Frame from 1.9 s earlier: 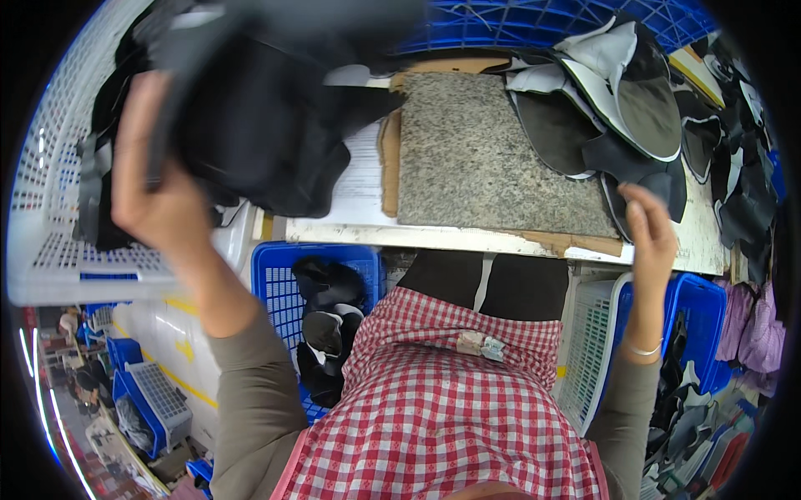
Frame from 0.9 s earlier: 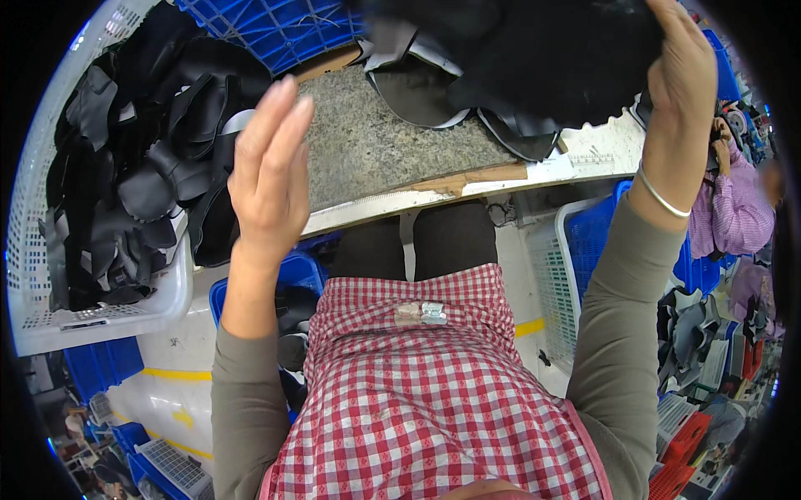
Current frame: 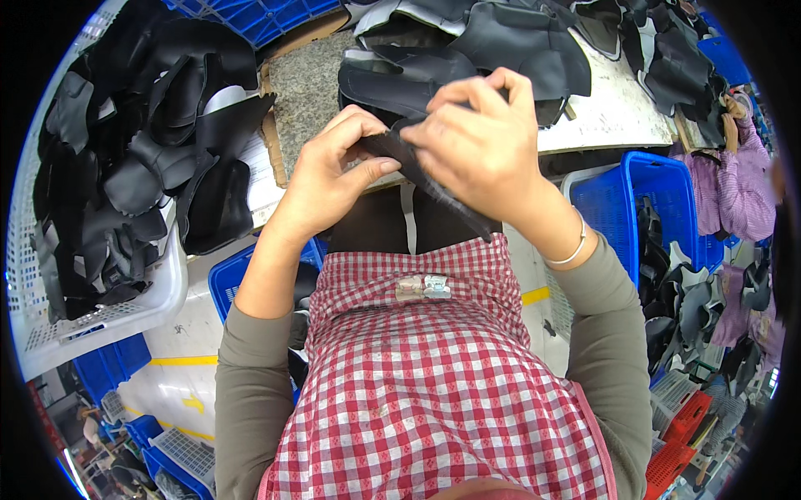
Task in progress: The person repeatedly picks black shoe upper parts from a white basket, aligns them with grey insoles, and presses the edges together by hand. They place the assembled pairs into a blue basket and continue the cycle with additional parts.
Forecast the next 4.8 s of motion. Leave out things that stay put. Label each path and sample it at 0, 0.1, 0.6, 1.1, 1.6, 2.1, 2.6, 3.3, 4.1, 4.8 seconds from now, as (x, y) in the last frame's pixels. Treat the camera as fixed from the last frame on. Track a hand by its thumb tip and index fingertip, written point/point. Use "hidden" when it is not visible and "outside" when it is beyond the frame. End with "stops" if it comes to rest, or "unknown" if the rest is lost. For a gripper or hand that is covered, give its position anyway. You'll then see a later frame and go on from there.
black leather shoe upper with grey lining: (407, 119) (418, 135) (459, 125) (441, 100) (418, 81) (404, 128) (402, 146) (393, 72) (396, 101) (359, 135)
left hand: (386, 167)/(383, 146) (369, 173)/(366, 155) (371, 168)/(380, 144) (327, 171)/(347, 153) (306, 153)/(330, 132) (350, 202)/(374, 181) (360, 216)/(373, 190) (299, 102)/(266, 24) (426, 218)/(475, 209) (355, 165)/(353, 145)
right hand: (426, 142)/(427, 129) (479, 70)/(487, 70) (544, 253)/(464, 223) (466, 144)/(420, 178) (400, 158)/(399, 125) (445, 157)/(433, 146) (438, 184)/(431, 173) (386, 76)/(409, 78) (445, 117)/(429, 119) (401, 146)/(399, 149)

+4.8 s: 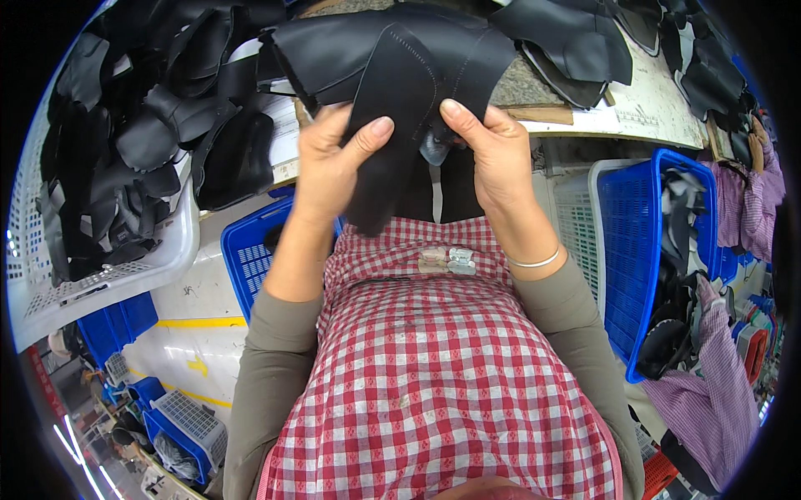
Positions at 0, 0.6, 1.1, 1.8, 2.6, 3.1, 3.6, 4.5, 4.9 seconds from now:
black leather shoe upper with grey lining: (400, 87) (416, 112) (437, 221) (442, 226) (442, 226) (420, 235) (445, 263) (439, 252) (427, 248)
left hand: (393, 119)/(391, 100) (329, 153)/(335, 166) (396, 240)/(421, 233) (432, 246)/(444, 233) (431, 247)/(442, 237) (404, 197)/(398, 192) (410, 234)/(424, 226) (401, 224)/(415, 223) (387, 220)/(393, 222)
right hand: (443, 106)/(440, 108) (468, 110)/(471, 112) (470, 260)/(481, 259) (449, 250)/(464, 238) (453, 248)/(464, 243) (406, 217)/(426, 190) (460, 275)/(458, 254) (442, 246)/(428, 230) (418, 251)/(425, 241)

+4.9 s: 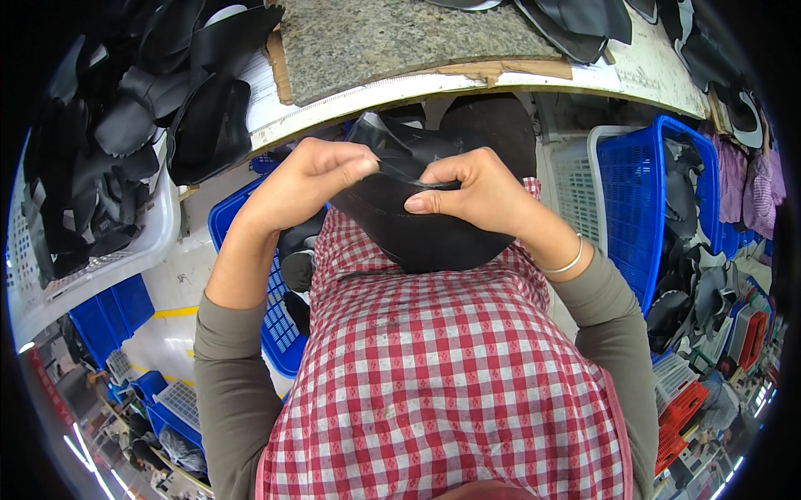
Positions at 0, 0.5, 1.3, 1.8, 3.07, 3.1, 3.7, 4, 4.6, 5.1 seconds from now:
black leather shoe upper with grey lining: (419, 206) (409, 216) (415, 217) (412, 209) (389, 169) (394, 167) (393, 167) (388, 176) (406, 172) (413, 179)
left hand: (373, 176)/(380, 179) (382, 200)/(374, 176) (394, 194)/(383, 189) (351, 155)/(349, 158) (347, 125)/(339, 136) (344, 132)/(333, 139) (377, 198)/(379, 177) (378, 223)/(384, 210) (402, 211)/(402, 207) (408, 236)/(408, 227)
right hand: (409, 209)/(417, 200) (395, 213)/(419, 181) (407, 211)/(427, 190) (433, 201)/(455, 204) (498, 198)/(499, 171) (498, 190)/(495, 164) (504, 214)/(497, 201) (492, 214)/(483, 197) (482, 211)/(477, 196) (494, 222)/(489, 207)

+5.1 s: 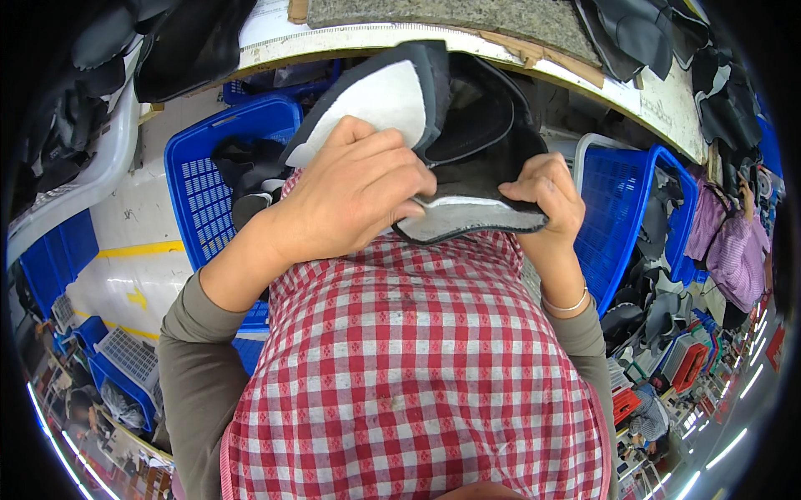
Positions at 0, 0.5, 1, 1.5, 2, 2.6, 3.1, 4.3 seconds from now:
black leather shoe upper with grey lining: (432, 137) (427, 127) (452, 108) (454, 134) (425, 148) (409, 143) (426, 123) (421, 142)
left hand: (415, 199)/(421, 190) (410, 206)/(423, 193) (439, 138)/(448, 108) (445, 147)/(471, 119) (453, 117)/(433, 117) (443, 91)/(423, 90) (423, 112)/(429, 89) (410, 120)/(418, 114)
right hand: (502, 203)/(507, 187) (496, 188)/(503, 173) (474, 171)/(476, 155) (472, 170)/(464, 161) (428, 201)/(434, 201) (411, 192)/(450, 183) (434, 142)/(435, 132) (444, 146)/(449, 129)

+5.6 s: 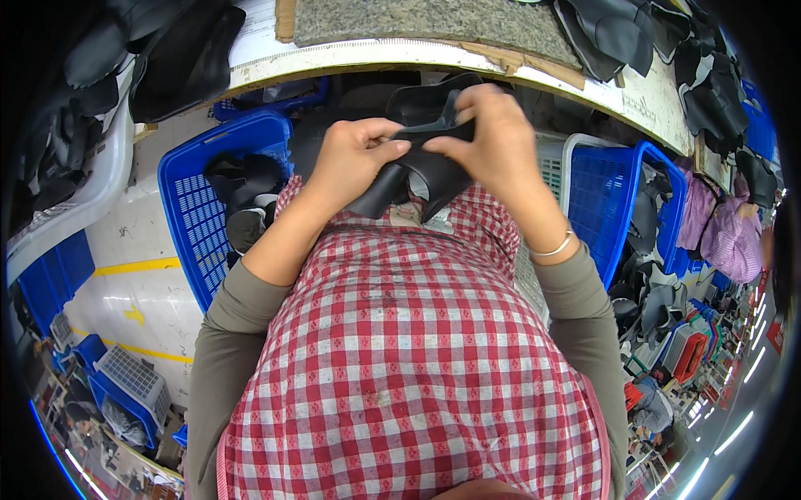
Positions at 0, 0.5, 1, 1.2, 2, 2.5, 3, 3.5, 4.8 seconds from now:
black leather shoe upper with grey lining: (607, 32) (607, 32) (607, 32) (607, 32) (607, 32) (607, 32) (607, 32) (607, 32) (600, 14)
left hand: (404, 148)/(406, 139) (407, 159)/(412, 151) (417, 159)/(435, 130) (416, 165)/(436, 133) (423, 148)/(418, 141) (457, 125)/(447, 128) (444, 114)/(440, 105) (419, 164)/(420, 154) unknown
right hand: (441, 139)/(465, 105) (446, 154)/(457, 129) (458, 149)/(478, 133) (462, 150)/(481, 133) (456, 141)/(466, 141) (440, 146)/(464, 129) (437, 141)/(455, 130) (442, 153)/(457, 136) outside

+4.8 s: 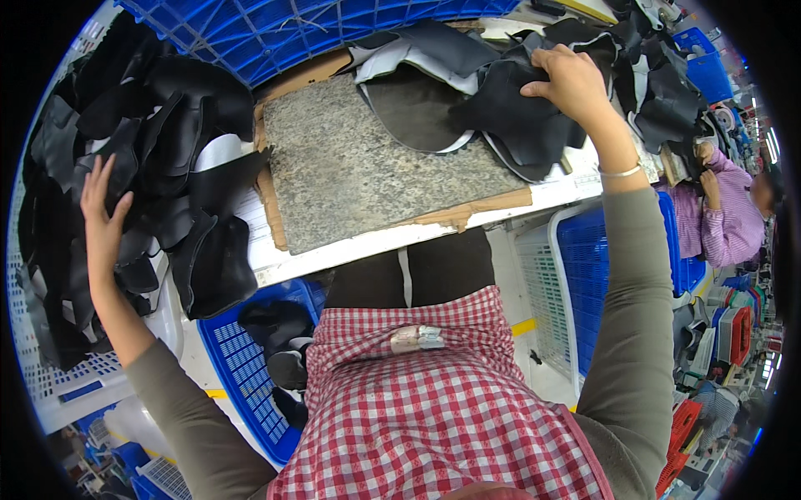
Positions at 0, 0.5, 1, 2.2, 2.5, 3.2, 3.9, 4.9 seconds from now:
black leather shoe upper with grey lining: (526, 110) (476, 151) (385, 210) (349, 409) (346, 359) (367, 368) (410, 315) (387, 324)
left hand: (125, 192)/(112, 155) (458, 239)/(451, 213) (259, 216)/(270, 193) (285, 391)/(273, 363) (274, 322)/(256, 301) (351, 406)/(349, 402) (411, 353)/(419, 347) (380, 328)/(383, 309)
right hand: (529, 87)/(538, 61) (490, 206)/(479, 196) (456, 240)/(457, 227) (455, 409)/(429, 425) (422, 331)/(402, 325) (450, 420)/(453, 415) (468, 347)/(467, 329) (396, 349)/(392, 347)

